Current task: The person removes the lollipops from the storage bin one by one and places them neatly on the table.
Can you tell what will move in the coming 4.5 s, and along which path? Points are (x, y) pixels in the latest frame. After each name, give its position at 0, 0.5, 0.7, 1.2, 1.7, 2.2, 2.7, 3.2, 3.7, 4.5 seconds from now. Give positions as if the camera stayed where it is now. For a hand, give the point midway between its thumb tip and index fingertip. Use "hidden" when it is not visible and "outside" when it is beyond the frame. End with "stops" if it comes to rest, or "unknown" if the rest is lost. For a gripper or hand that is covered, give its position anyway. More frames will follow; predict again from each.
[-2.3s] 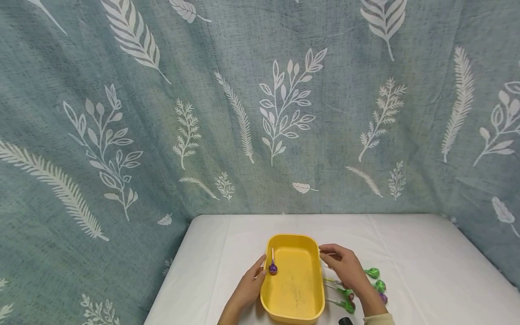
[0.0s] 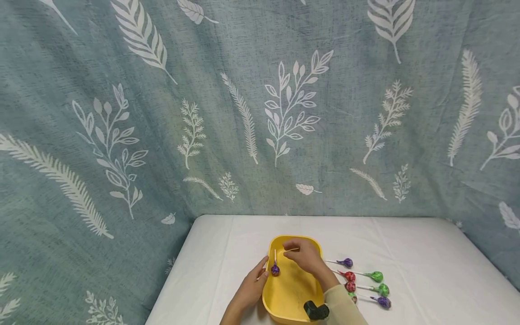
purple lollipop: (275, 269) (275, 269) (275, 269) (275, 268) (277, 268) (280, 266) (284, 259) (287, 256) (292, 255) (299, 260)
right hand: (289, 247) (284, 253) (283, 257) (280, 267) (281, 270) (285, 266) (289, 258) (291, 255) (295, 255) (303, 257)

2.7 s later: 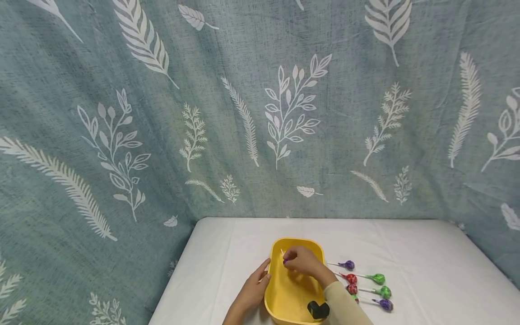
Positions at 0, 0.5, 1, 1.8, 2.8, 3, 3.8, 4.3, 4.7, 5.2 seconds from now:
purple lollipop: (285, 261) (288, 258) (293, 257) (300, 262) (310, 266) (313, 267) (324, 272) (337, 275) (352, 283) (369, 297)
right hand: (290, 260) (292, 257) (296, 256) (304, 258) (314, 261) (316, 262) (328, 267) (340, 269) (354, 277) (369, 289)

